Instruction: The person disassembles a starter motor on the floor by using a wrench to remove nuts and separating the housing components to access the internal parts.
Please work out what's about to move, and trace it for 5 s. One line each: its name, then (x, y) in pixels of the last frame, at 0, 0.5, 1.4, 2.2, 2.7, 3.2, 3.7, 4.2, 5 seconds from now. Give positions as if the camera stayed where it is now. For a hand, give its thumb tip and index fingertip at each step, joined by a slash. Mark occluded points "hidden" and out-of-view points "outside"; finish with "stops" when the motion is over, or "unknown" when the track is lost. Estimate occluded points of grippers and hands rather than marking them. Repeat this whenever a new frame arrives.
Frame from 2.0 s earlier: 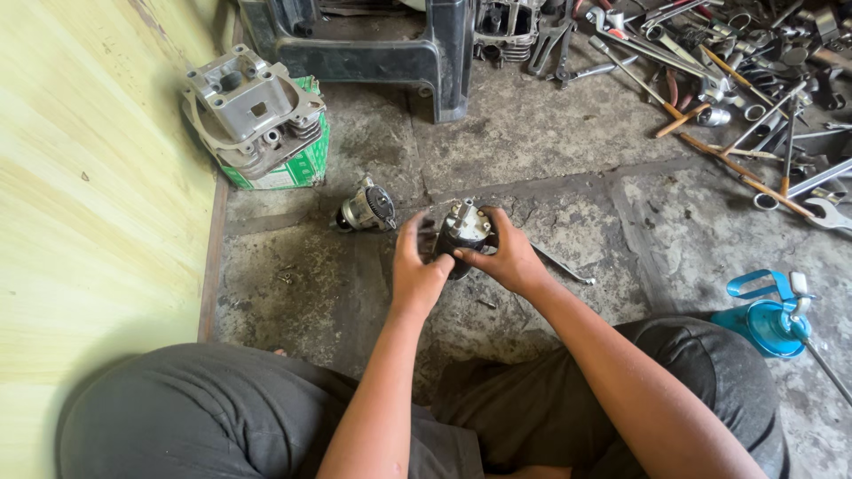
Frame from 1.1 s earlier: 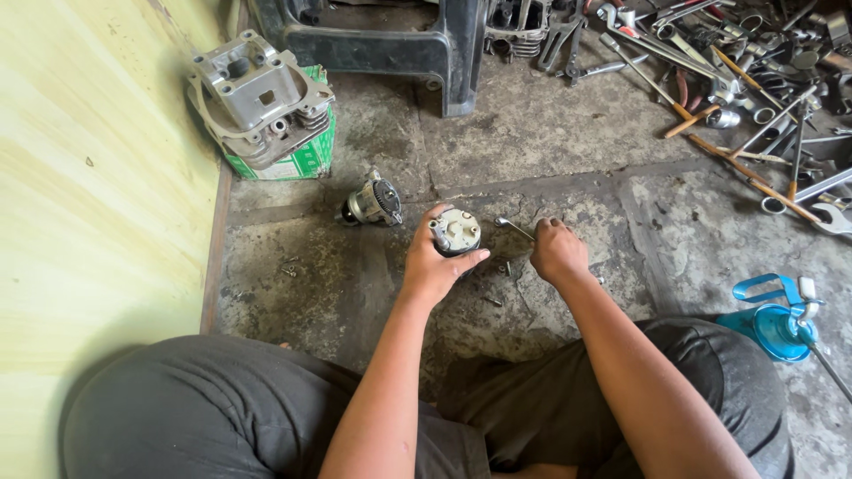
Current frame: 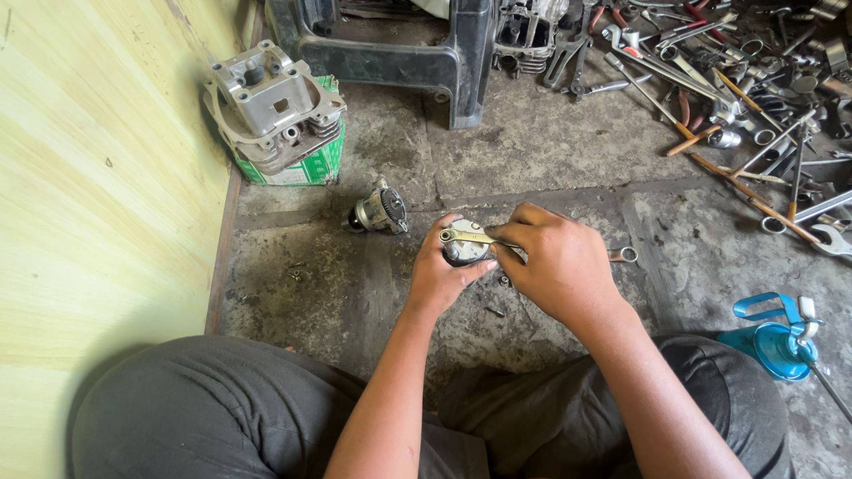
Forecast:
black starter motor with pale end cap: (465, 245) (467, 246) (467, 251) (471, 250) (476, 239) (466, 251) (470, 257) (489, 295) (479, 282)
long silver ring wrench: (537, 246) (536, 241) (539, 226) (556, 220) (549, 220) (552, 220) (583, 227) (592, 238) (546, 289)
small deep metal socket: (446, 238) (449, 237) (458, 222) (474, 210) (470, 207) (471, 212) (495, 225) (522, 273) (517, 255)
left hand: (494, 265)/(462, 218) (486, 272)/(465, 219) (487, 272)/(449, 215) (457, 247)/(456, 218) (466, 223)/(455, 217) (440, 225)/(457, 221) (465, 216)/(480, 220) (513, 252)/(533, 274) (496, 239)/(517, 253)
right hand: (497, 248)/(501, 236) (502, 246)/(506, 235) (508, 231)/(509, 215) (525, 219)/(529, 204) (519, 221)/(522, 205) (521, 220)/(526, 206) (554, 236)/(551, 218) (596, 250)/(571, 243) (532, 223)/(514, 230)

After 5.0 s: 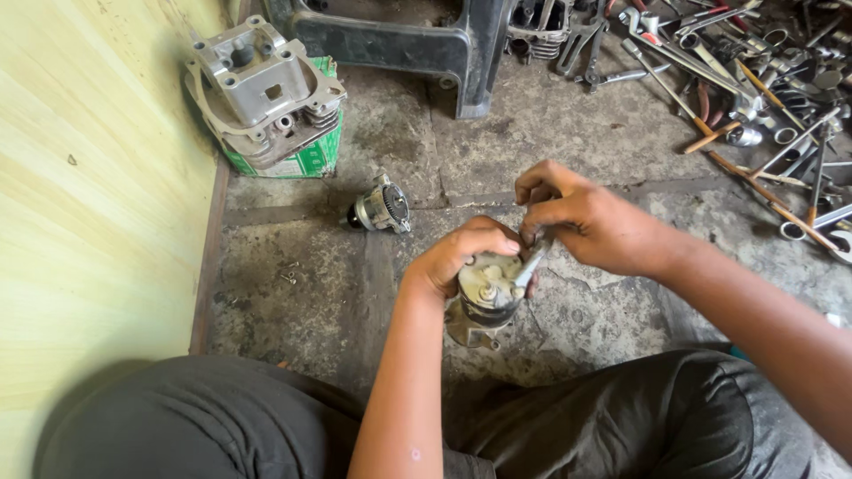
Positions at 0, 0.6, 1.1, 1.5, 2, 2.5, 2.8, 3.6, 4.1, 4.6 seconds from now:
black starter motor with pale end cap: (487, 293) (468, 276) (458, 267) stops
long silver ring wrench: (558, 298) (525, 329) stops
small deep metal socket: (530, 266) (550, 286) (554, 277) (538, 212) (489, 233) (493, 238) (493, 240) (489, 245) (487, 247) (494, 237)
left hand: (507, 248)/(529, 263) (482, 232)/(497, 244) (463, 223)/(475, 235) stops
right hand: (547, 232)/(527, 239) (576, 252)/(578, 246) (549, 294)/(564, 278) (529, 234)/(529, 200) (495, 240)/(487, 210) (500, 235)/(498, 217) (496, 231)/(505, 226) (497, 237)/(486, 216) (502, 237)/(492, 229) (485, 242)/(492, 228)

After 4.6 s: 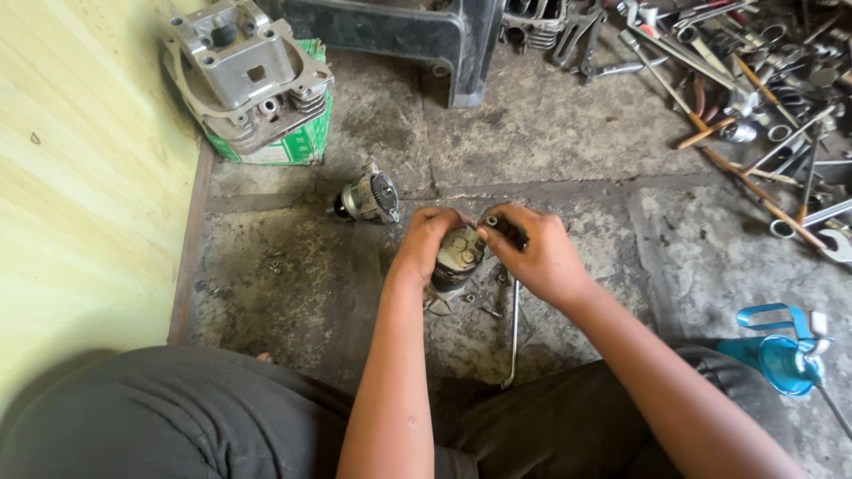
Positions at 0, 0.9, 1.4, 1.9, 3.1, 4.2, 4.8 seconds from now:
black starter motor with pale end cap: (455, 261) (474, 281) (472, 273) (476, 276) (470, 281) (459, 266) (459, 252)
small deep metal socket: (489, 228) (521, 268) (510, 246) hidden hidden (502, 246) (491, 225)
left hand: (454, 215)/(466, 223) (493, 220)/(498, 230) (486, 209)/(486, 232) (491, 212)/(495, 232) (483, 224)/(494, 243) (466, 215)/(474, 229) (450, 203)/(459, 214)
right hand: (480, 233)/(487, 219) (527, 278)/(512, 266) (512, 224)/(505, 216) (552, 192)/(518, 204) (515, 221)/(522, 197) (500, 246)/(505, 206) (498, 226)/(489, 175)

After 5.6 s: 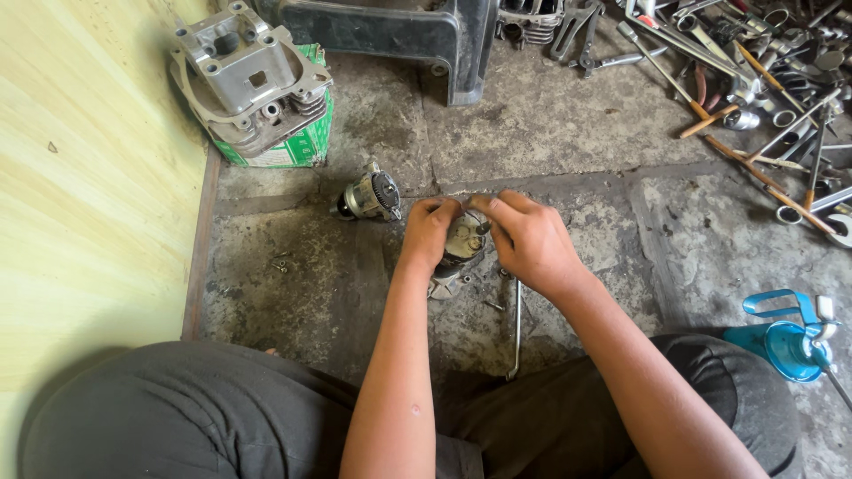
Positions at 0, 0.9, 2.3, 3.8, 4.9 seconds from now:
black starter motor with pale end cap: (459, 250) (474, 254) (431, 260) (452, 253) (448, 264)
small deep metal socket: (485, 228) (497, 214) (426, 196) (452, 216) hidden
left hand: (454, 203)/(464, 214) (504, 224)/(502, 205) (432, 213)/(433, 196) (455, 221)/(458, 217) (469, 200)/(436, 207)
right hand: (497, 223)/(475, 199) (499, 225)/(510, 218) (436, 296)/(428, 237) (441, 283)/(449, 217) (440, 290)/(441, 221)

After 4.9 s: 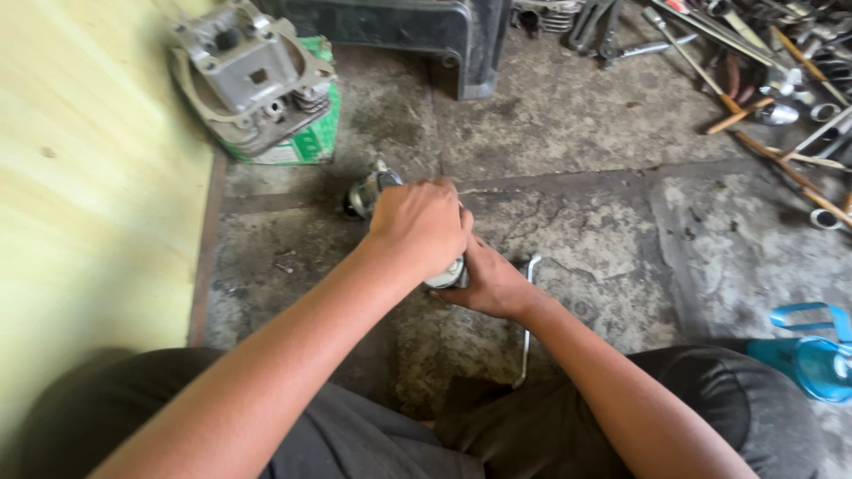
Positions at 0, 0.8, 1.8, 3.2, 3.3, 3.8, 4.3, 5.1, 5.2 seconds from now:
black starter motor with pale end cap: (447, 271) (457, 253) (467, 269) (461, 268) (464, 271) (455, 266) (446, 262) (462, 269) (462, 269)
left hand: (468, 208)/(434, 214) (445, 226)/(457, 212) (494, 204)/(451, 234) (458, 212)/(466, 197) (457, 214)/(463, 196) (490, 202)/(455, 224) (479, 203)/(473, 199) (491, 210)/(457, 224) (496, 208)/(454, 225)
right hand: (438, 299)/(441, 227) (437, 284)/(465, 209) (444, 283)/(442, 241) (442, 287)/(447, 237) (445, 289)/(445, 248) (443, 286)/(445, 245) (435, 293)/(453, 217) (443, 290)/(449, 233) (442, 288)/(453, 226)

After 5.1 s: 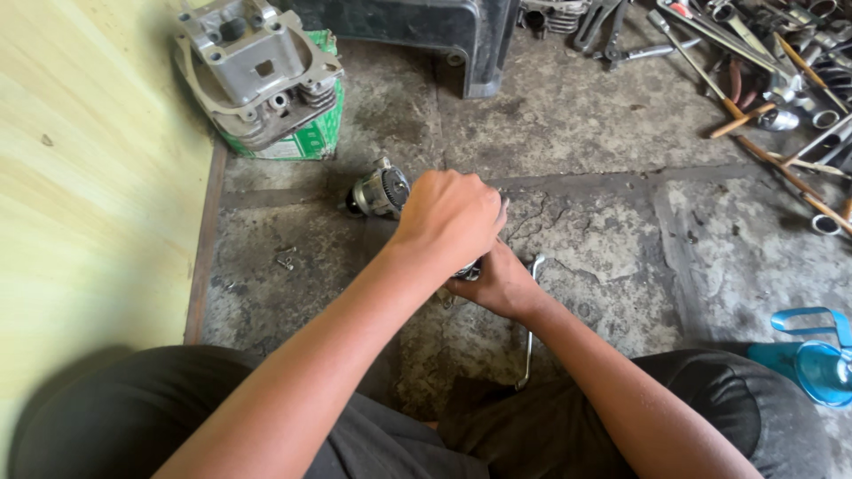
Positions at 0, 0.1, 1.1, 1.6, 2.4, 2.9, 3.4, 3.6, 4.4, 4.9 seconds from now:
left hand: (497, 209)/(462, 223) (502, 206)/(459, 224) (494, 208)/(457, 230) (485, 212)/(475, 203) (495, 216)/(478, 192) (475, 225)/(464, 211) (466, 209)/(456, 190) (488, 208)/(480, 193) (498, 208)/(456, 212) (487, 224)/(484, 210)
right hand: (446, 289)/(453, 232) (445, 287)/(457, 225) (440, 287)/(457, 223) (437, 285)/(469, 212) (444, 287)/(467, 223) (441, 293)/(469, 230) (439, 286)/(466, 217) (446, 287)/(456, 226) (444, 288)/(467, 218) (447, 282)/(472, 222)

